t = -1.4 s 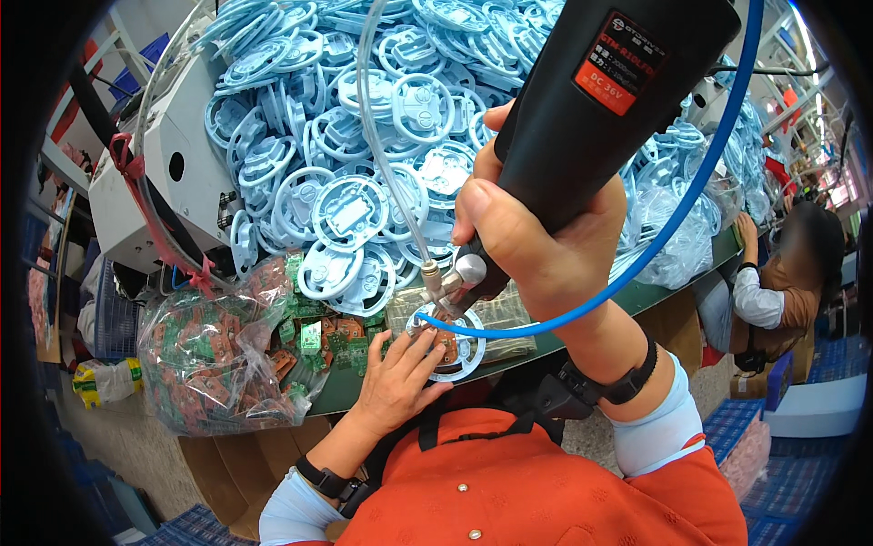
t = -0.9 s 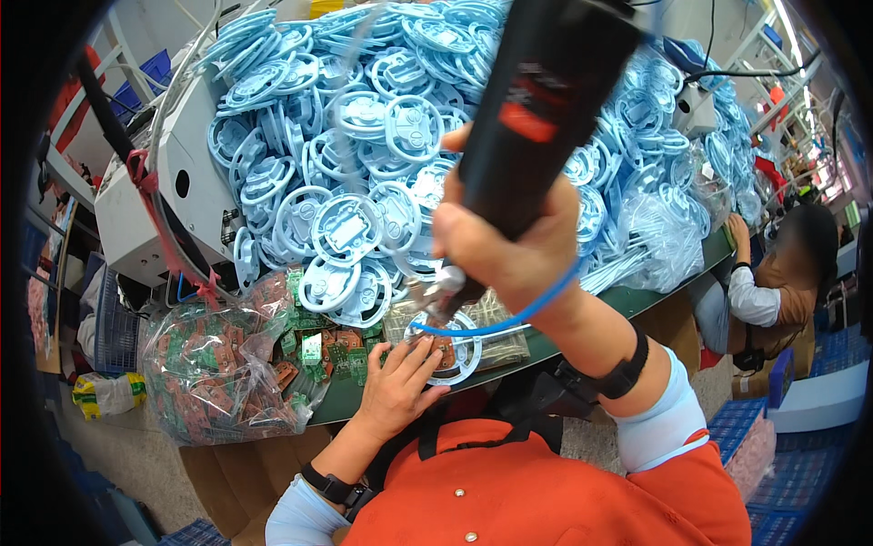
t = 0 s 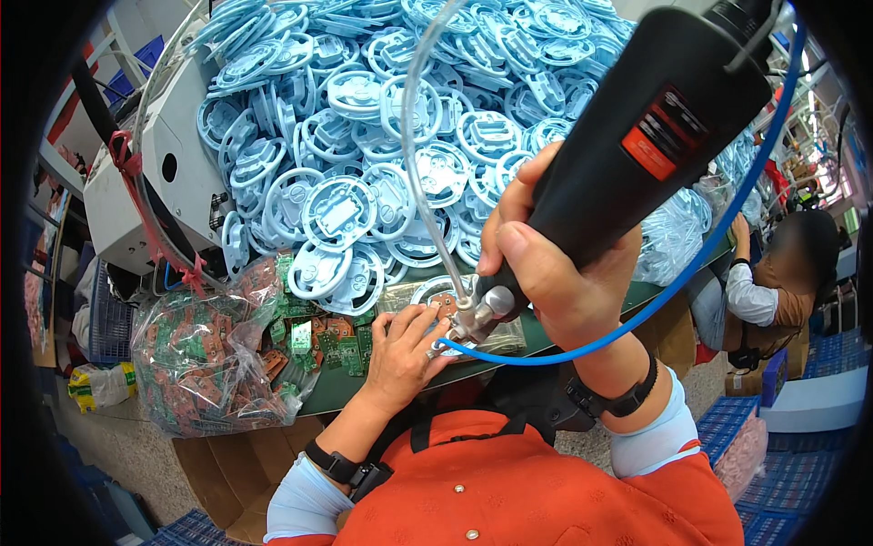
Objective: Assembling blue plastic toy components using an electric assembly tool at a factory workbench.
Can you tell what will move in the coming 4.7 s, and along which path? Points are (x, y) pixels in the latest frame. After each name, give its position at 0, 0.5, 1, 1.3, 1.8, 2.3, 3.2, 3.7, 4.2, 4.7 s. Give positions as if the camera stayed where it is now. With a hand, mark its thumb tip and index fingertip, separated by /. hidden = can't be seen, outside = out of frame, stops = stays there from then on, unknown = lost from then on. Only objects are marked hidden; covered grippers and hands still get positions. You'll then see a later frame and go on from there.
black electric screwdriver: (628, 164) (720, 173) (662, 175) (679, 204) (683, 146) (651, 165) (619, 195) (762, 130) (603, 104) (622, 78)
left hand: (443, 360)/(445, 325) (448, 369)/(445, 334) (455, 368)/(446, 333) (456, 367)/(446, 331) (456, 368)/(447, 330) (460, 367)/(449, 332) (457, 367)/(447, 329) (415, 330)/(418, 311) (412, 348)/(397, 319) (423, 340)/(412, 316)
right hand: (504, 235)/(520, 166) (590, 222)/(606, 121) (520, 253)/(536, 180) (540, 258)/(562, 196) (545, 227)/(563, 128) (522, 238)/(546, 152) (483, 285)/(499, 192) (695, 142)/(685, 76) (535, 143)/(563, 97) (423, 272)/(400, 246)

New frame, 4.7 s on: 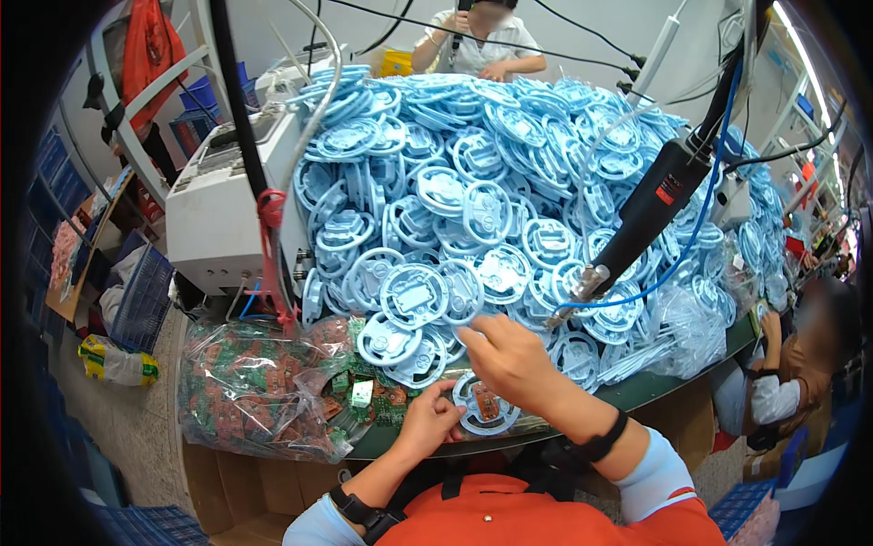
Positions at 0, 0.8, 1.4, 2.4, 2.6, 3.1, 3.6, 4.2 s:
black electric screwdriver: (652, 207) (652, 207) (652, 207) (652, 207) (652, 207) (652, 207) (652, 207) (622, 239)
blue toy steering wheel cover: (457, 291) (481, 356) (558, 380) (487, 403) (485, 403) (484, 403) (497, 404) (483, 417)
left hand: (465, 408)/(457, 387) (470, 419)/(464, 395) (448, 411)/(444, 393) (456, 408)/(458, 393) (453, 405)/(458, 392) (452, 405)/(457, 392) (455, 415)/(464, 398) (475, 453)/(477, 404)
right hand: (480, 352)/(465, 329) (513, 352)/(520, 333) (587, 375)/(588, 365) (500, 444)/(480, 376) (490, 445)/(480, 374) (490, 446)/(478, 376) (626, 298)/(653, 265) (540, 296)/(551, 232)

